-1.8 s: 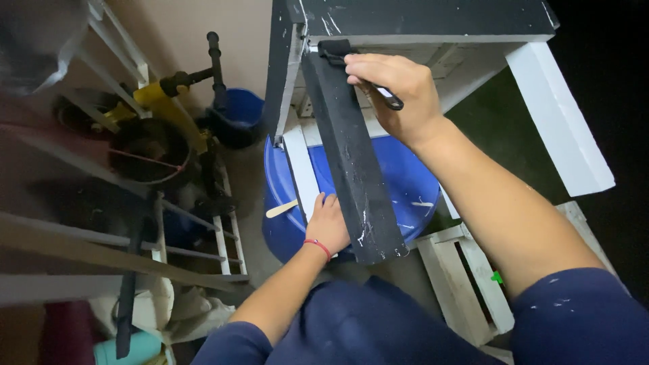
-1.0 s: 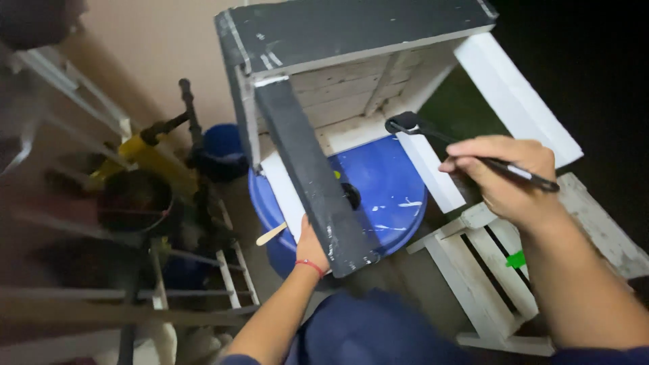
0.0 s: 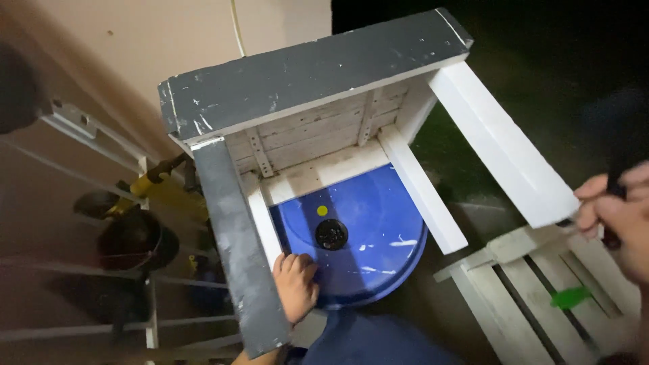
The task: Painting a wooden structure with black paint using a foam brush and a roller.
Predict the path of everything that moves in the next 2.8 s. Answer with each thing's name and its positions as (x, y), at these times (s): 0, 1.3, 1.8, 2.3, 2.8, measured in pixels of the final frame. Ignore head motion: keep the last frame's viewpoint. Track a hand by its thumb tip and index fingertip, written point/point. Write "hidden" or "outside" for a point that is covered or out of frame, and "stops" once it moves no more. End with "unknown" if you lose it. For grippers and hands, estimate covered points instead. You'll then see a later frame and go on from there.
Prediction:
small black foam paint roller: (615, 193) (463, 13) (491, 7) (472, 3) (481, 19)
left hand: (314, 282)/(317, 266) (327, 290)/(330, 257) (349, 277)/(351, 250) (406, 70)/(392, 57) (248, 88)/(191, 83)
right hand: (604, 202)/(596, 190) outside/(441, 24) outside outside outside/(457, 3)

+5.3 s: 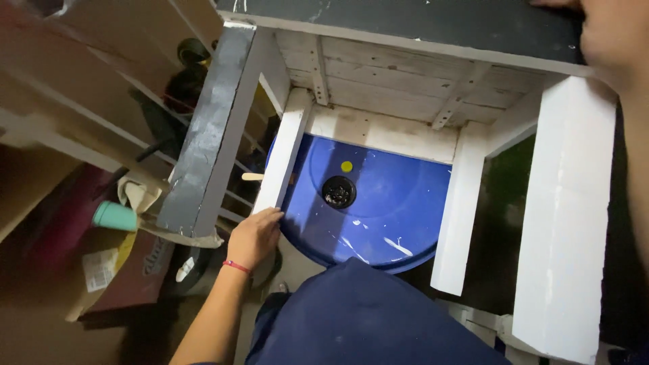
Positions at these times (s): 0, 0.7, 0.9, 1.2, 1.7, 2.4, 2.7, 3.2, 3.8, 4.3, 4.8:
small black foam paint roller: hidden (587, 42) (605, 88) (481, 278) (394, 278) (385, 261) (377, 256) (269, 192) (220, 212) (222, 221) (223, 232)
left hand: (276, 229)/(280, 215) (277, 211)/(288, 201) (269, 207)/(278, 198) (274, 208)/(281, 201) (282, 219)/(288, 213) (282, 220)/(288, 214) (277, 224)/(283, 217) (281, 225)/(291, 213) (288, 220)/(296, 209) stops
right hand: (583, 2)/outside (568, 60)/(539, 60) (574, 120)/(539, 112) (456, 293)/(444, 301) (384, 293)/(382, 290) (379, 283)/(380, 272) (375, 284)/(374, 267) (295, 190)/(271, 186) (251, 213)/(227, 202) (250, 231)/(232, 214) (245, 265)/(233, 231)

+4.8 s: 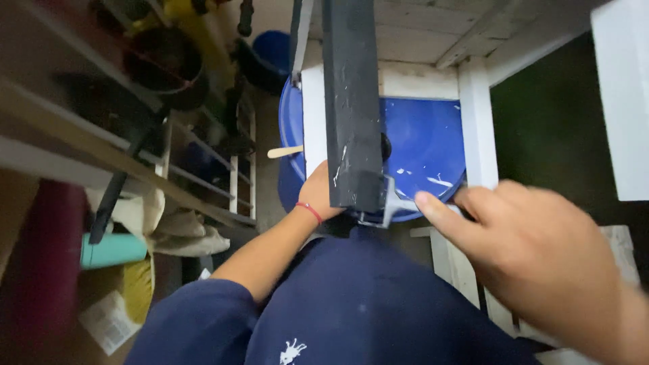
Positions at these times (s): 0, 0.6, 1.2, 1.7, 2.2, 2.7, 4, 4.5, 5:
small black foam paint roller: (401, 203) (359, 184) (344, 135) outside outside outside (375, 138) (604, 282) hidden
left hand: (347, 180)/(348, 166) (341, 185)/(344, 173) (342, 182)/(342, 175) (341, 180)/(341, 174) (342, 178)/(341, 172) (343, 178)/(342, 172) (339, 184)/(338, 181) (337, 193)/(347, 174) (359, 192)/(358, 159)
right hand: (466, 233)/(430, 198) (386, 267)/(382, 197) (359, 187)/(372, 167) (411, 32)/(395, 8) (380, 19)/(369, 6) (396, 20)/(374, 12) (433, 176)/(412, 155) (590, 315)/(579, 306) unknown

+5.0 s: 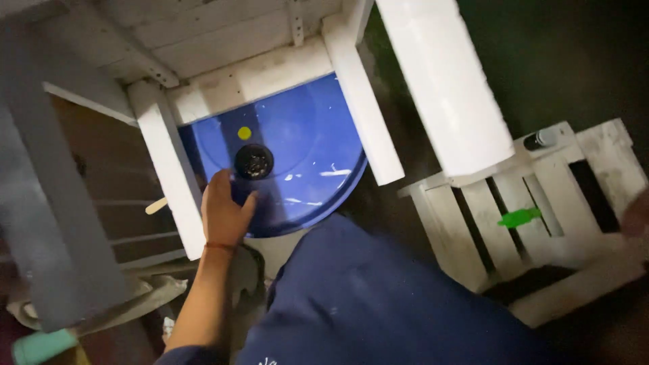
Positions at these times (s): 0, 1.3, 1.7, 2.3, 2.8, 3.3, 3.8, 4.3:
small black foam paint roller: hidden hidden hidden (409, 84) (387, 76) (354, 89) (347, 90) (340, 95)
round black paint cup: (253, 161) (250, 181) (276, 190) (335, 156) (336, 147) (330, 154) (328, 157) (324, 159)
left hand: (255, 197)/(230, 170) (271, 201)/(208, 175) (302, 228)/(210, 176) (360, 200)/(252, 110) (362, 197)/(239, 103) (352, 204)/(227, 119) (350, 206)/(224, 125) (347, 207)/(222, 125)

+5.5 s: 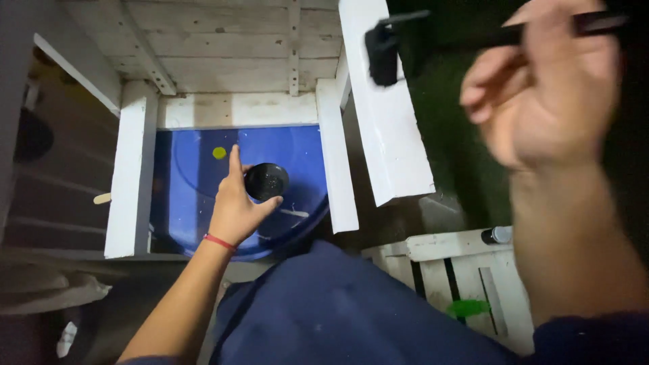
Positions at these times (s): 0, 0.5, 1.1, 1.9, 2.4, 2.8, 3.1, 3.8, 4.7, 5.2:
small black foam paint roller: (482, 39) hidden hidden (537, 94) (459, 113) (411, 125) (415, 141) (457, 142) (443, 96) (440, 115)
left hand: (276, 202)/(233, 147) (272, 196)/(240, 155) (306, 213)/(290, 175) (371, 222)/(354, 214) (370, 222)/(362, 214) (365, 222)/(367, 212) (192, 193)/(170, 165) (184, 213)/(154, 180) (184, 219)/(159, 186) (182, 218)/(159, 186)
right hand: (557, 16)/(519, 30) (565, 73)/(528, 74) (533, 92)/(508, 73) (533, 92)/(524, 72) (551, 131)/(527, 105) (454, 179)/(437, 153) (442, 186)/(439, 165) (457, 155)/(456, 140) (441, 94)/(432, 85) (427, 111)/(421, 104)

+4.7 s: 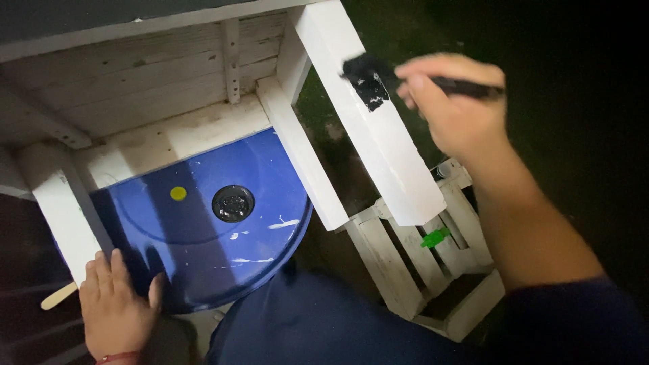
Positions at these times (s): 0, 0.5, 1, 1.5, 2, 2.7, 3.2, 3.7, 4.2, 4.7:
small black foam paint roller: (416, 81) (421, 101) (385, 27) (473, 206) (456, 143) (467, 160) (470, 190) (469, 186) (477, 220) (475, 225)
right hand: (412, 79)/(403, 73) (407, 100)/(399, 95) (382, 30)/(372, 22) (470, 212)/(460, 203) (443, 145)/(435, 140) (449, 156)/(443, 154) (458, 193)/(445, 186) (465, 186)/(451, 180) (480, 227)/(471, 220) (472, 228)/(464, 222)

